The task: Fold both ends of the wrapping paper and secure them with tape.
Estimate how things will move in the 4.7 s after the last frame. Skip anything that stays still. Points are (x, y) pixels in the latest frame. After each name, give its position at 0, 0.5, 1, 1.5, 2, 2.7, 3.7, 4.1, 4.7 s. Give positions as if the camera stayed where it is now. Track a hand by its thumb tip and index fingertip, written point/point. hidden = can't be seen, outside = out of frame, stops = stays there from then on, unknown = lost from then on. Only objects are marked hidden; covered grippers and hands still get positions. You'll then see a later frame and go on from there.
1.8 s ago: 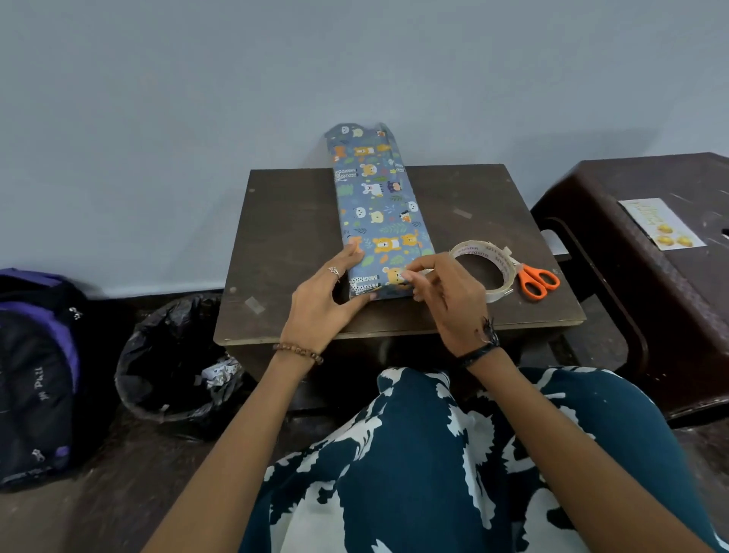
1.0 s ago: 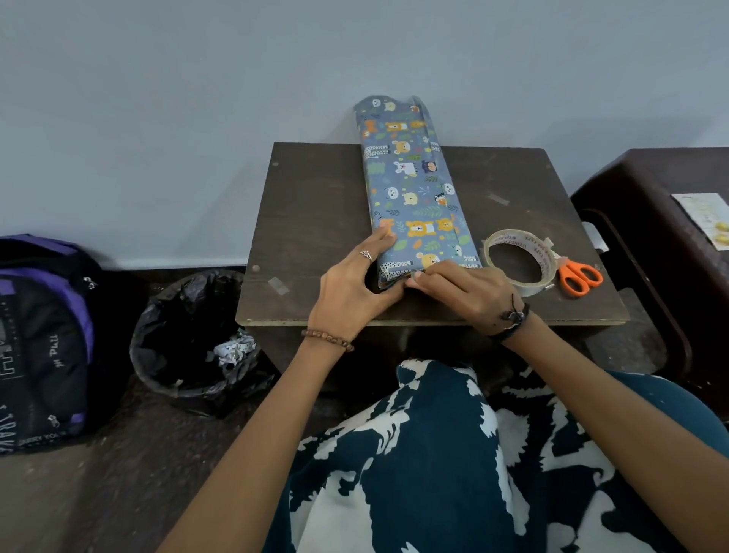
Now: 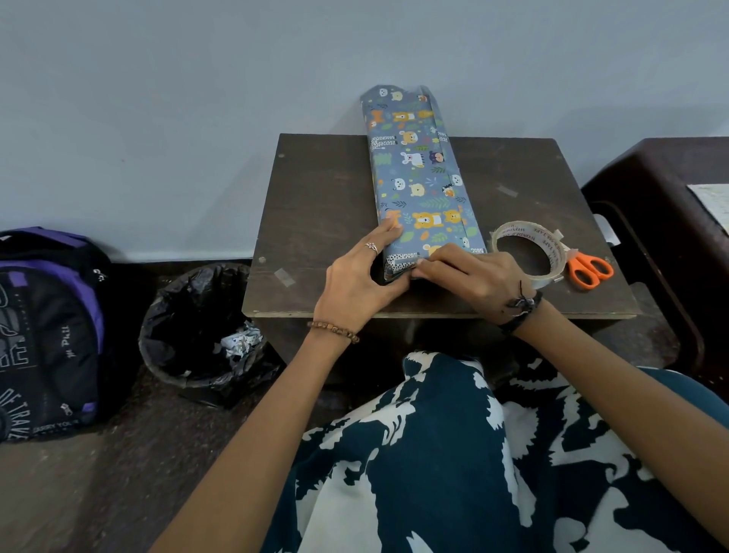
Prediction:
box wrapped in blue animal-print paper: (418, 178) (420, 178) (419, 178) (420, 178) (424, 177) (442, 113) (431, 178) (424, 190) (414, 205)
left hand: (412, 270)/(399, 228) (411, 270)/(399, 228) (412, 272)/(399, 228) (409, 270)/(398, 226) (373, 215)/(367, 196) (432, 142)/(405, 134) (457, 85)/(467, 36) unknown
right hand: (425, 265)/(422, 264) (435, 282)/(424, 259) (426, 262)/(424, 254) (426, 261)/(423, 248) (480, 207)/(481, 221) (493, 180)/(491, 180) (486, 248)/(528, 235) unknown

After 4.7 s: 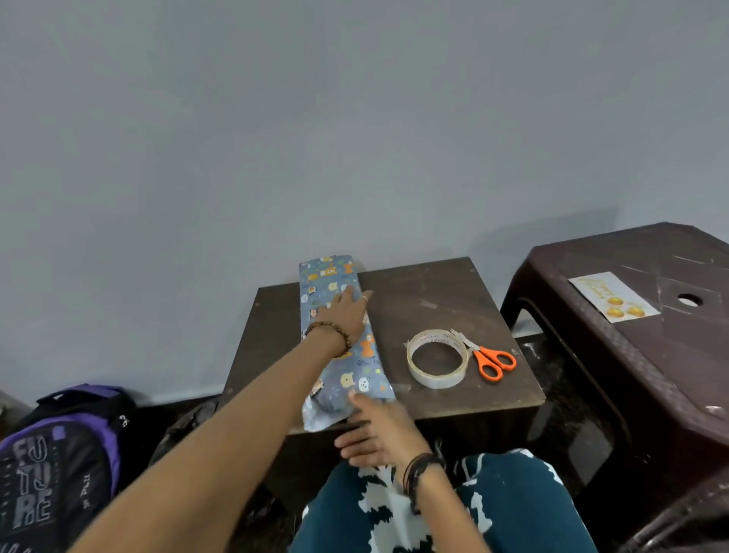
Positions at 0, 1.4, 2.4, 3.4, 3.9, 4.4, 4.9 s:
left hand: (348, 315)/(367, 286) (309, 401)/(315, 386) (320, 398)/(324, 387) (319, 393)/(325, 387) (317, 393)/(324, 376) (315, 394)/(322, 375) (321, 392)/(324, 367)
right hand: (346, 392)/(343, 422) (396, 375)/(376, 368) (331, 404)/(339, 387) (385, 388)/(385, 361) (395, 395)/(371, 368) (393, 374)/(375, 363) (381, 374)/(379, 360)

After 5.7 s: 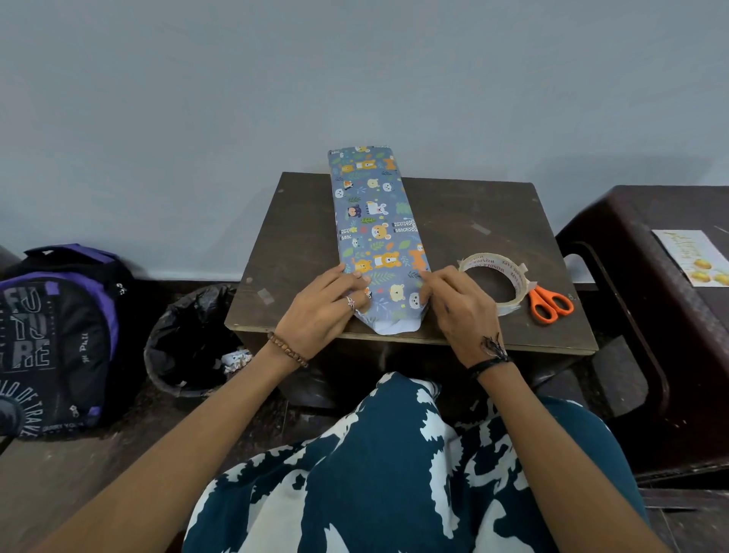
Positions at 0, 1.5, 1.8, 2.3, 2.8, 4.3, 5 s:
left hand: (358, 290)/(364, 297) (350, 299)/(371, 297) (352, 301)/(371, 298) (373, 327)/(369, 299) (379, 304)/(368, 296) (366, 283)/(366, 287) (377, 288)/(374, 264)
right hand: (433, 281)/(425, 296) (425, 291)/(422, 292) (424, 293)/(411, 293) (423, 296)/(409, 293) (430, 315)/(410, 294) (412, 297)/(414, 264) (415, 288)/(412, 262)

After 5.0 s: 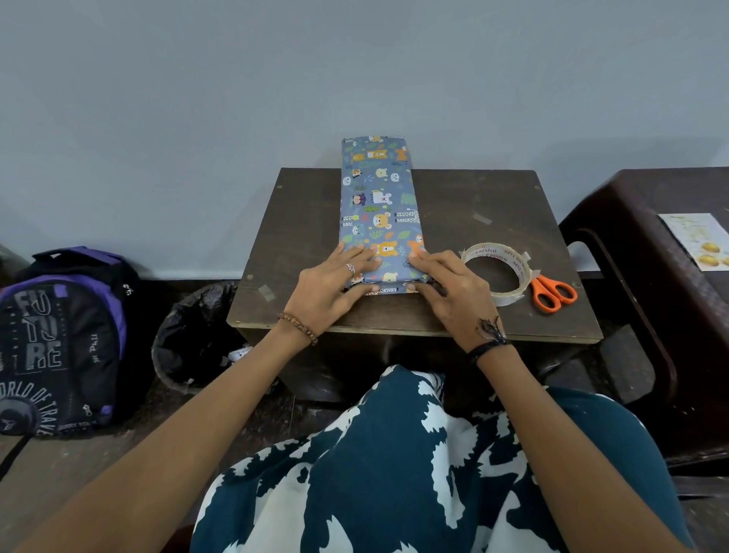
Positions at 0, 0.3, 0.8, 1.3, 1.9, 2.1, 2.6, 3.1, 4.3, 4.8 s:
roll of clear tape: (496, 274) (496, 274) (496, 274) (496, 274) (496, 274) (496, 274) (482, 263) (464, 254) stops
small piece of clear tape: hidden hidden hidden hidden hidden hidden hidden (502, 253) (497, 255) (519, 255)
left hand: (377, 281)/(374, 257) (378, 280)/(376, 259) (406, 282)/(416, 232) (408, 280)/(417, 234) (411, 278)/(419, 233) (410, 275)/(431, 231) (413, 279)/(460, 230) (415, 280)/(449, 249) stops
right hand: (415, 281)/(412, 254) (415, 281)/(412, 255) (421, 282)/(413, 251) (435, 277)/(416, 252) (422, 280)/(412, 254) (436, 265)/(429, 259) (467, 281)/(469, 270) (527, 252)/(515, 244) (498, 256)/(495, 258) (527, 257)/(515, 256)

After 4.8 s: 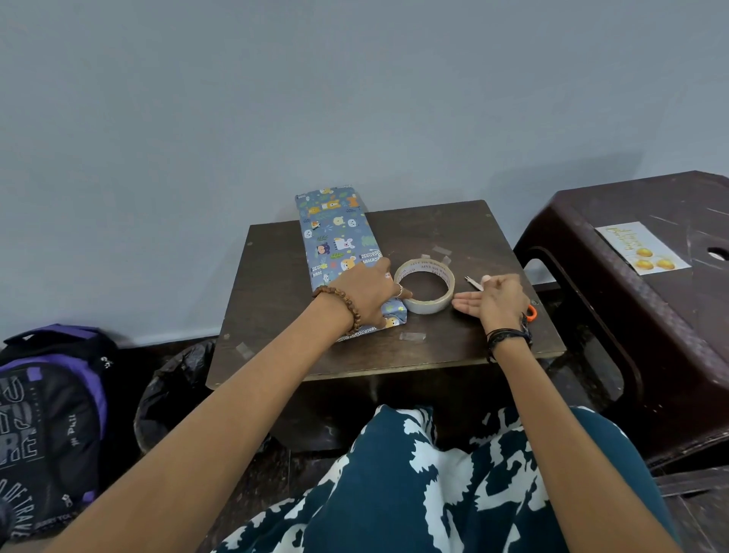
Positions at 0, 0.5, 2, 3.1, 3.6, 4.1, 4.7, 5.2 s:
small piece of clear tape: (481, 279) (441, 273) (390, 317) (390, 317) (392, 315) (390, 315) (390, 319) (392, 311)
left hand: (390, 315)/(413, 282) (385, 316)/(383, 280) (388, 316)/(381, 269) (389, 315)/(381, 276) (386, 314)/(382, 274) stops
right hand: (487, 281)/(478, 281) (446, 269)/(441, 280) (399, 315)/(397, 306) (395, 316)/(397, 308) (391, 329)/(394, 310) (388, 349)/(392, 313) (392, 348)/(390, 324) (405, 329)/(394, 299)

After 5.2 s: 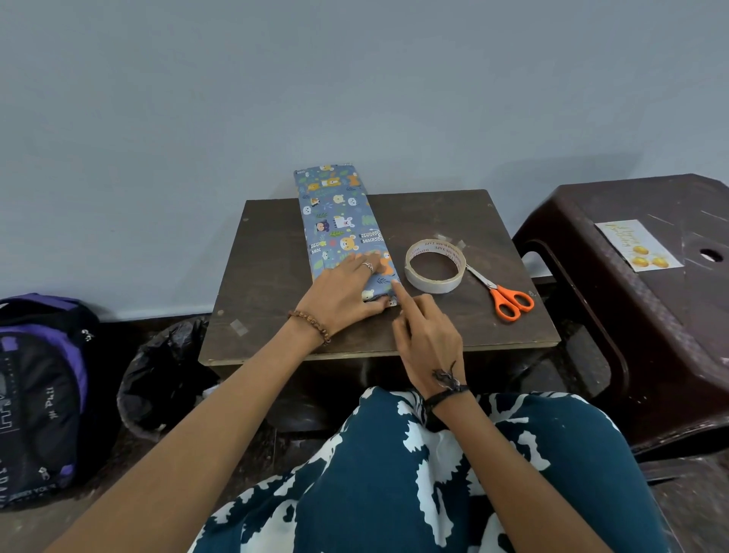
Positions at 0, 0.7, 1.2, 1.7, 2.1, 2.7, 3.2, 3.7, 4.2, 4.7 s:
small piece of clear tape: (442, 237) (442, 237) (457, 244) (472, 238) (437, 236) (385, 276) (337, 310) stops
left hand: (389, 293)/(385, 252) (415, 280)/(412, 245) (419, 272)/(412, 271) (417, 270)/(419, 267) (368, 325)/(341, 255) (345, 312)/(337, 273) (338, 306)/(336, 270) stops
right hand: (405, 312)/(395, 283) (443, 257)/(430, 249) (453, 238)/(454, 249) (484, 229)/(477, 239) (446, 236)/(439, 243) (393, 272)/(388, 271) (351, 308)/(346, 299) (349, 315)/(341, 304) (350, 310)/(342, 301) (349, 305)/(343, 299)

